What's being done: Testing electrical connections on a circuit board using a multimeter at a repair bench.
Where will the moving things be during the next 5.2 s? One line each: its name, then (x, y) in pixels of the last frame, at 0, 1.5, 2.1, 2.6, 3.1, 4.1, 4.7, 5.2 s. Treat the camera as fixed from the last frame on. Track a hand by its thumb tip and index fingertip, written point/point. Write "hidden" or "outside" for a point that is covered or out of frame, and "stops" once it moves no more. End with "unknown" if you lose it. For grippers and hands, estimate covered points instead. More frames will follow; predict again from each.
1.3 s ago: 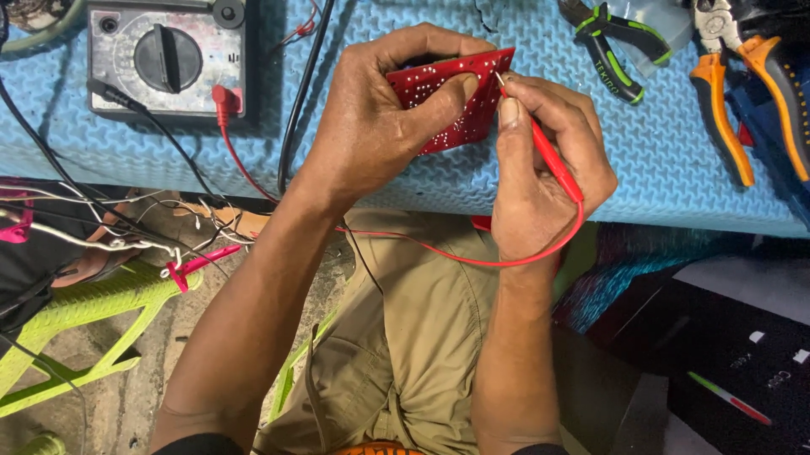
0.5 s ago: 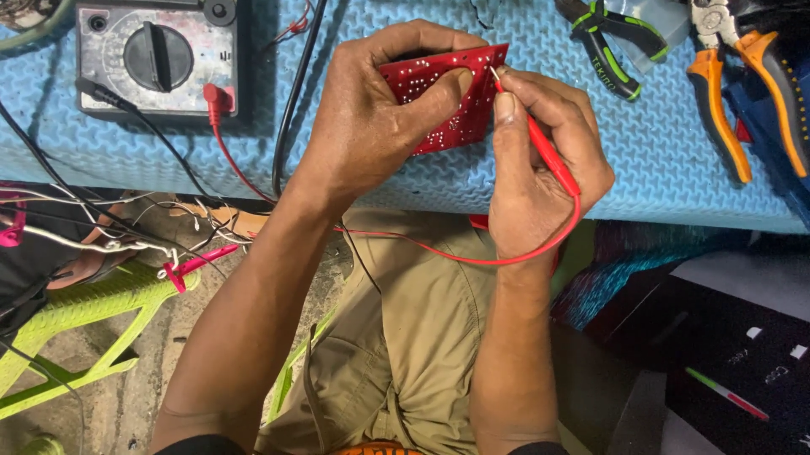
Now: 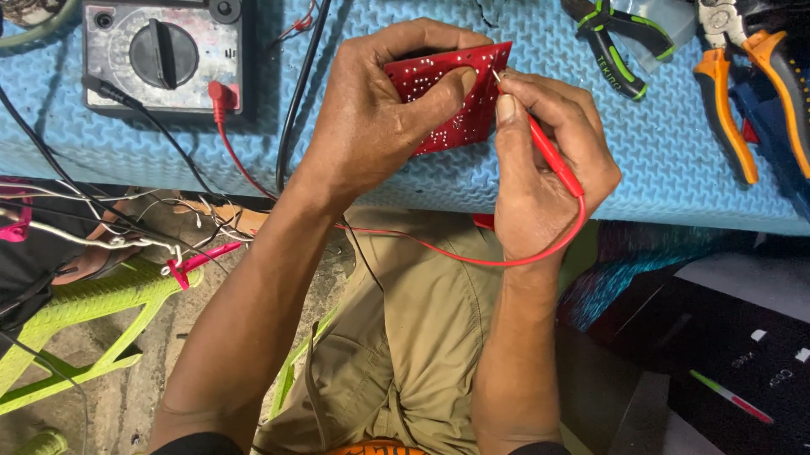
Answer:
right hand: (511, 97)/(505, 85) (511, 97)/(523, 83) (506, 100)/(510, 93) (505, 106)/(511, 99) (504, 107)/(508, 101) (503, 109)/(509, 103) stops

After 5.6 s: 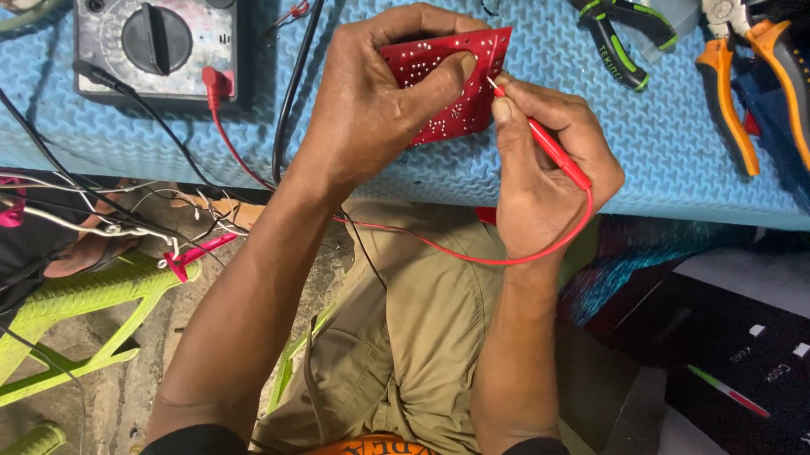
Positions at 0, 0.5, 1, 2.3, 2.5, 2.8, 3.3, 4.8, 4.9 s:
red multimeter test probe: (545, 140) (544, 144) (542, 146) (536, 151) (535, 152) (536, 154) (547, 151) (560, 150) (559, 149)
left hand: (473, 61)/(486, 41) (471, 58)/(485, 42) (470, 57)/(483, 38) (464, 60)/(483, 40) (468, 58)/(486, 39) (468, 59)/(485, 43) (474, 43)/(489, 25) (482, 85)/(487, 39) (482, 86)/(488, 38)
right hand: (506, 100)/(509, 92) (505, 105)/(508, 101) (501, 106)/(506, 105) (498, 110)/(498, 110) (497, 112)/(494, 110) (497, 114)/(496, 111) (508, 105)/(502, 109) (533, 81)/(525, 76) (520, 83)/(519, 72)

